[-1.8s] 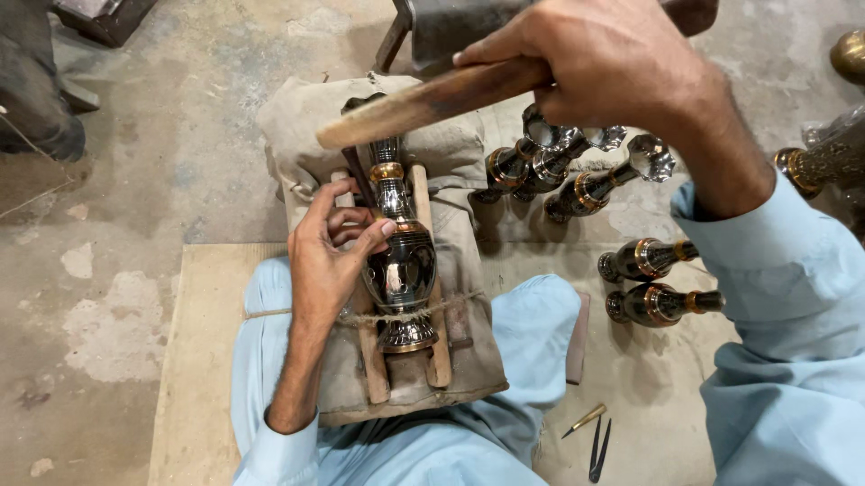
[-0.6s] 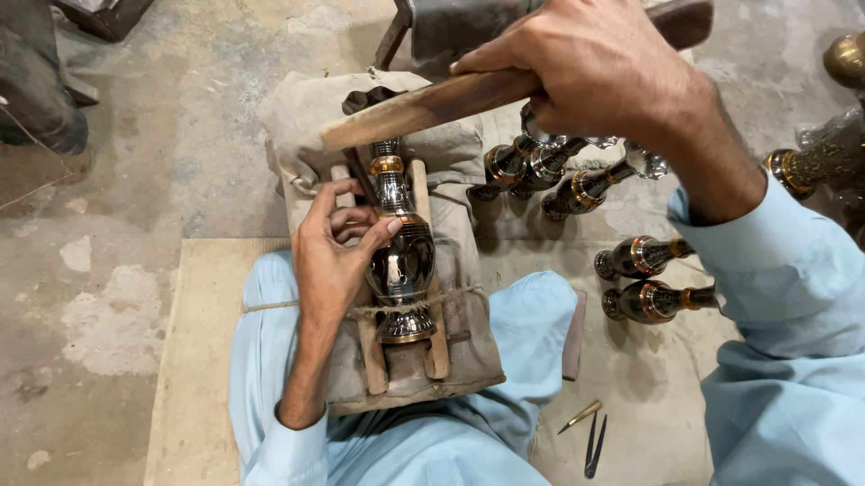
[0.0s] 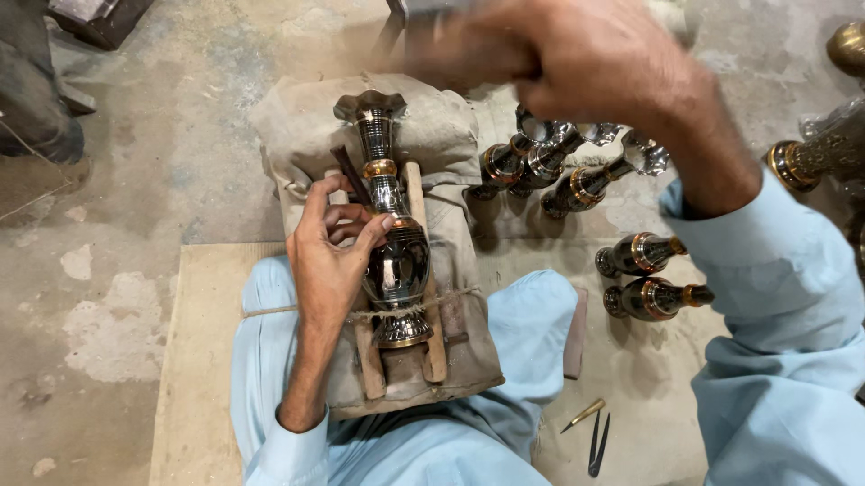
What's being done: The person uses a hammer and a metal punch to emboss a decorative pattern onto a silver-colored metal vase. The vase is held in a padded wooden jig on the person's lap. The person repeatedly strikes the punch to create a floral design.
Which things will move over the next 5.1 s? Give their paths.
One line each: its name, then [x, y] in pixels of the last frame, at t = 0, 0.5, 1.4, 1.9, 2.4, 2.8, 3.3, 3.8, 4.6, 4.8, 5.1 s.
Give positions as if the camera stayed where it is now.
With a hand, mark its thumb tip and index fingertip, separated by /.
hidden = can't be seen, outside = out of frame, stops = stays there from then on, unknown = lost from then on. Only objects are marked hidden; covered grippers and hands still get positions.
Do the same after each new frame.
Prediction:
wooden mallet stick: [480, 57] [493, 80] [580, 155] [523, 232] [546, 113] [525, 142] [496, 108] [452, 102] [483, 108] [509, 140] [498, 109]
dark metal punch: [355, 182] [385, 185] [438, 202] [384, 179] [396, 189] [393, 186] [374, 192] [347, 204] [353, 189] [360, 188] [363, 187]
left hand: [386, 218]/[350, 179] [400, 214]/[376, 163] [418, 236]/[433, 189] [389, 223]/[377, 167] [394, 232]/[390, 177] [394, 231]/[386, 178] [387, 229]/[367, 180] [382, 224]/[339, 181] [376, 227]/[345, 185] [382, 230]/[353, 184] [387, 229]/[357, 183]
right hand: [528, 88]/[472, 29] [534, 109]/[479, 75] [554, 222]/[574, 173] [548, 259]/[531, 206] [558, 183]/[562, 113] [570, 162]/[520, 117] [541, 119]/[493, 76] [499, 103]/[428, 64] [531, 127]/[466, 70] [533, 153]/[475, 127] [550, 122]/[477, 81]

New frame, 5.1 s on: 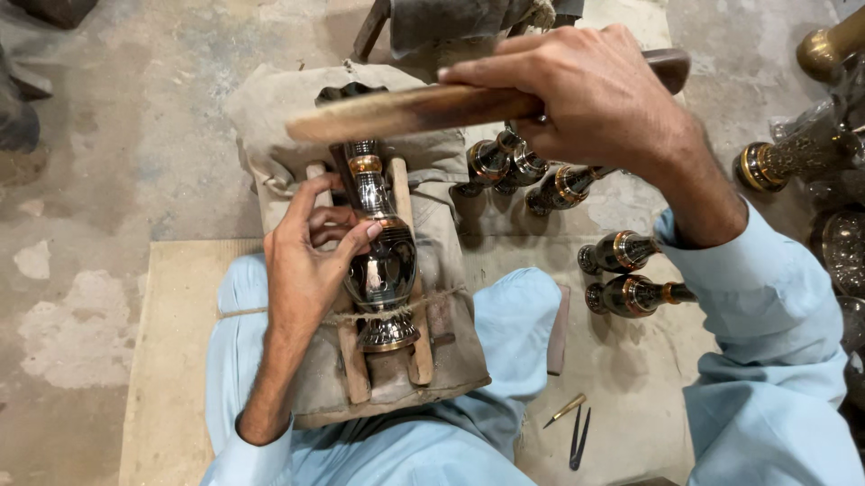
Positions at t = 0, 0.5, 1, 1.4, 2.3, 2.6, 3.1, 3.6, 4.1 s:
wooden mallet stick: [487, 103] [487, 126] [530, 144] [524, 221] [522, 233] [501, 249] [526, 210] [520, 211] [539, 212]
dark metal punch: [349, 182] [376, 186] [409, 207] [430, 228] [421, 176] [434, 181] [442, 185] [437, 186] [435, 188]
left hand: [373, 225]/[342, 179] [388, 227]/[366, 172] [397, 239]/[407, 183] [402, 254]/[430, 210] [416, 213]/[417, 168] [421, 214]/[437, 165] [423, 220]/[441, 170] [420, 221]/[436, 172] [416, 223]/[433, 175]
right hand: [539, 117]/[465, 74] [518, 144]/[479, 97] [557, 203]/[554, 142] [559, 245]/[556, 214] [506, 277]/[518, 235] [504, 280]/[504, 232] [543, 256]/[541, 198] [540, 257]/[538, 200] [545, 251]/[550, 192]

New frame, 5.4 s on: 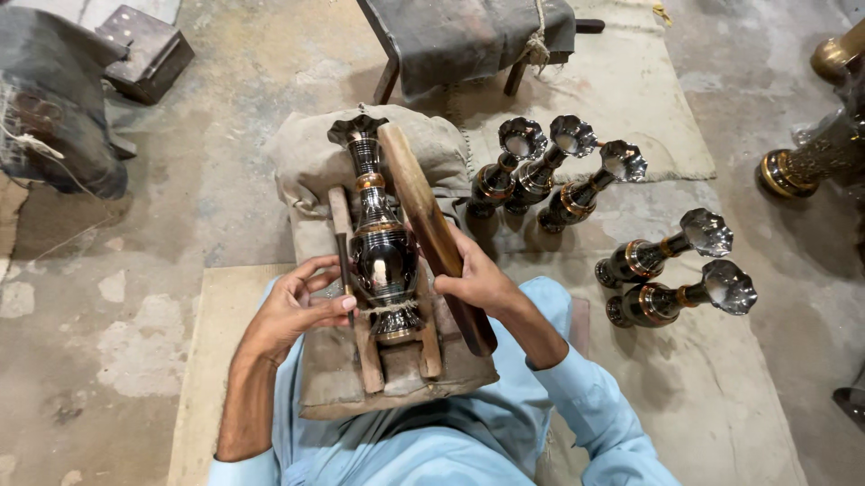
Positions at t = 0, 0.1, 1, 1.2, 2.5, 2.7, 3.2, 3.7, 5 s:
wooden mallet stick: [435, 236] [445, 243] [508, 279] [531, 258] [470, 174] [472, 177] [507, 213] [581, 304] [550, 243]
dark metal punch: [345, 270] [340, 272] [431, 238] [437, 241] [368, 240] [368, 240] [425, 239] [426, 232] [451, 250]
silver vase with gold bands: [378, 235] [383, 238] [397, 252] stops
left hand: [350, 302]/[347, 258] [348, 299]/[340, 253] [415, 271]/[428, 223] [420, 272]/[439, 227] [393, 260]/[358, 235] [395, 261]/[358, 234] [417, 270]/[419, 228] [416, 265]/[422, 218] [424, 275]/[449, 238]
right hand: [438, 284]/[416, 219] [444, 289]/[436, 216] [528, 305]/[520, 255] [551, 289]/[543, 237] [510, 180]/[443, 132] [513, 189]/[446, 150] [556, 235]/[531, 185] [498, 342]/[509, 317] [545, 292]/[563, 273]

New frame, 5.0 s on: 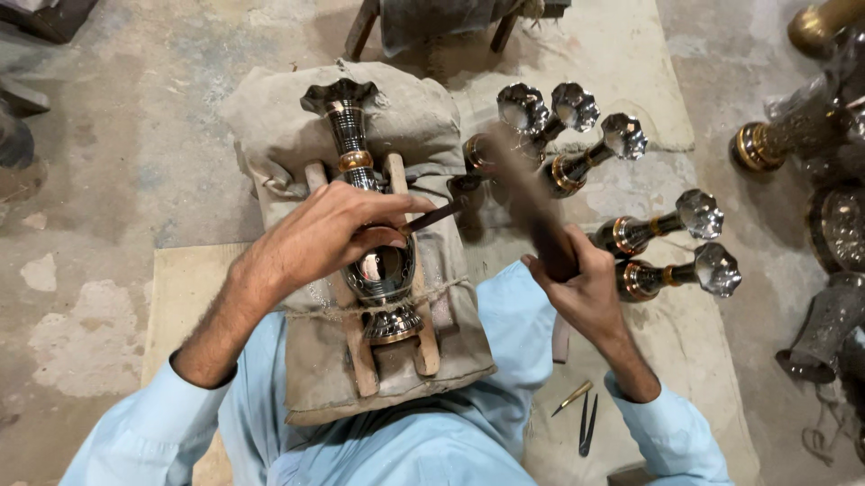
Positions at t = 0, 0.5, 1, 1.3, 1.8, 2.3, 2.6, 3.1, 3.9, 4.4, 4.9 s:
wooden mallet stick: [534, 209] [576, 122] [503, 146] [477, 78] [385, 77] [345, 106] [404, 126] [436, 122] [294, 100] [379, 88] [432, 93]
dark metal punch: [432, 216] [420, 196] [406, 188] [383, 177] [335, 190] [325, 198] [331, 199] [336, 196] [309, 207] [330, 193] [348, 190]
left hand: [401, 244]/[429, 203] [399, 232]/[419, 178] [394, 225]/[397, 173] [384, 221]/[376, 169] [366, 209]/[328, 171] [364, 215]/[319, 184] [371, 218]/[322, 184] [371, 215]/[332, 179] [359, 212]/[311, 192] [368, 218]/[322, 184] [372, 221]/[339, 182]
right hand: [526, 261]/[545, 241] [547, 223]/[570, 171] [558, 199]/[532, 122] [540, 154]/[498, 80] [466, 114]/[378, 38] [423, 111]/[319, 52] [433, 111]/[347, 90] [473, 125]/[406, 89] [381, 70]/[297, 49] [471, 101]/[384, 33] [503, 106]/[434, 43]

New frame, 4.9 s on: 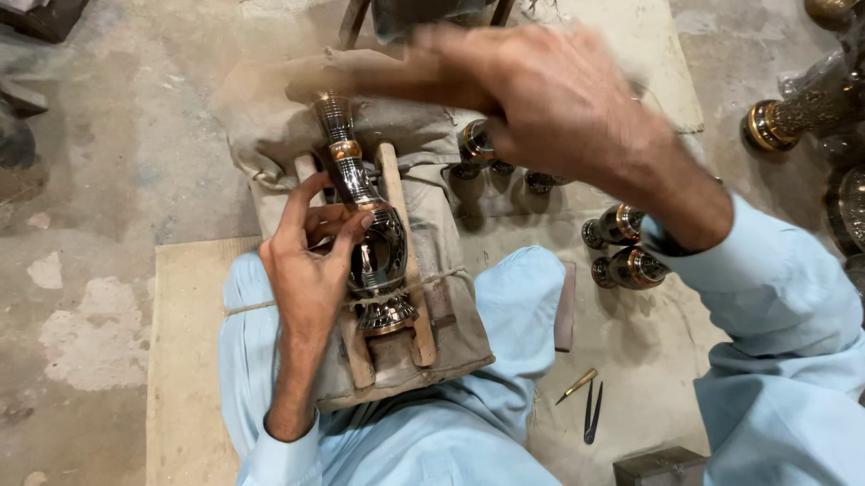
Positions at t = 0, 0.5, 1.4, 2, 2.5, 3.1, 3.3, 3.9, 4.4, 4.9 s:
wooden mallet stick: [419, 81] [476, 104] [515, 128] [501, 186] [496, 218] [547, 106] [508, 153] [494, 165] [443, 133] [428, 121]
dark metal punch: [339, 182] [366, 179] [402, 188] [418, 199] [382, 185] [391, 193] [391, 198] [384, 202] [326, 218] [315, 223]
left hand: [364, 213]/[330, 174] [374, 218]/[354, 169] [391, 228]/[396, 175] [398, 233]/[416, 181] [377, 227]/[378, 173] [377, 231]/[383, 175] [375, 234]/[383, 181] [367, 238]/[367, 188] [355, 228]/[316, 197] [353, 228]/[306, 200]
right hand: [491, 92]/[419, 28] [527, 138]/[488, 66] [532, 195]/[529, 144] [544, 223]/[540, 174] [542, 248]/[517, 194] [542, 207]/[543, 140] [553, 200]/[538, 135] [552, 179]/[516, 119] [468, 129]/[389, 77] [424, 111]/[349, 95]

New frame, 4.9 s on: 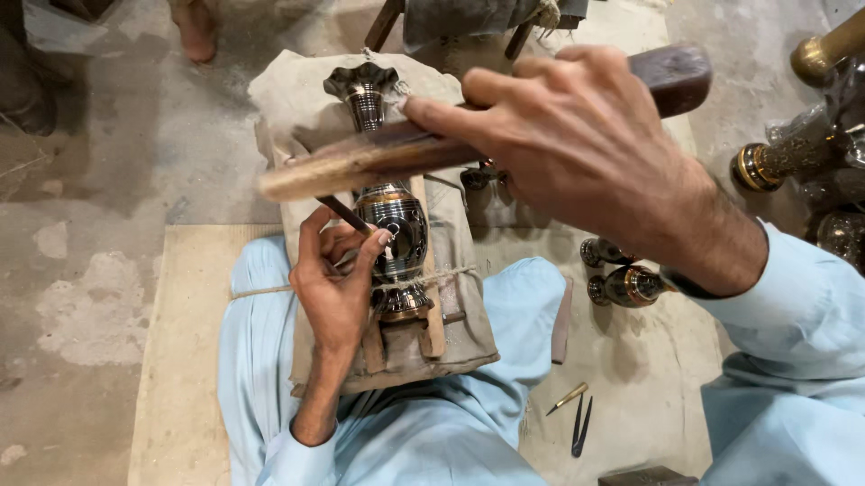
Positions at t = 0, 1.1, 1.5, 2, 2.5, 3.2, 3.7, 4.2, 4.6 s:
wooden mallet stick: [480, 128] [490, 132] [438, 95] [503, 99] [555, 201] [600, 278] [525, 281] [521, 260] [621, 342]
dark metal punch: [347, 216] [361, 208] [366, 203] [406, 197] [449, 210] [479, 250] [457, 211] [473, 249] [474, 274]
left hand: [384, 225]/[340, 192] [392, 219]/[353, 187] [393, 219]/[359, 180] [411, 234]/[397, 188] [423, 246]/[438, 197] [414, 253]/[479, 230] [425, 241]/[456, 192] [419, 260]/[478, 231] [418, 250]/[476, 249]
right hand: [476, 119]/[408, 95] [507, 128]/[436, 70] [535, 144]/[469, 74] [562, 181]/[536, 114] [560, 229]/[566, 188] [568, 271]/[591, 260] [548, 304]/[546, 263] [545, 307]/[548, 257] [563, 299]/[585, 284]

